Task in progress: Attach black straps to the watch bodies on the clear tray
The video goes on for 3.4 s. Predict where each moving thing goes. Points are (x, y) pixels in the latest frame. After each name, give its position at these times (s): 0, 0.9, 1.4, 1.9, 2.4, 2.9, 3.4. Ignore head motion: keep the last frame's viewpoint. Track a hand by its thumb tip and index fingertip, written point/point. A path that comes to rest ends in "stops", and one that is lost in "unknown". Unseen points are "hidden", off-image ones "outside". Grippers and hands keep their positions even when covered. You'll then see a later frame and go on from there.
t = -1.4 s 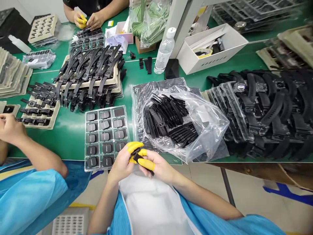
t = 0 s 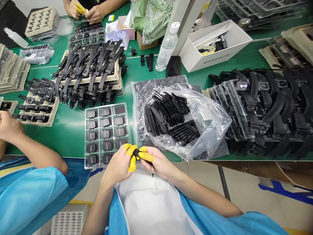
black watch body: (136, 153) (123, 158) (135, 158) (135, 157) (136, 158) (132, 155) (108, 126)
black watch strap: (149, 164) (101, 150) (137, 170) (137, 168) (137, 169) (129, 171) (89, 126)
black watch strap: hidden (137, 158) (144, 166) (145, 164) (144, 162) (144, 158) (126, 129)
left hand: (132, 160)/(139, 147) (100, 149)/(99, 144) (129, 159)/(139, 148) (132, 163)/(138, 149) (132, 163)/(137, 151) (123, 160)/(131, 145) (104, 126)/(110, 127)
right hand: (138, 152)/(141, 157) (135, 161)/(138, 163) (135, 160)/(137, 164) (137, 157)/(138, 160) (135, 158)/(139, 161) (136, 160)/(137, 160) (156, 125)/(156, 120)

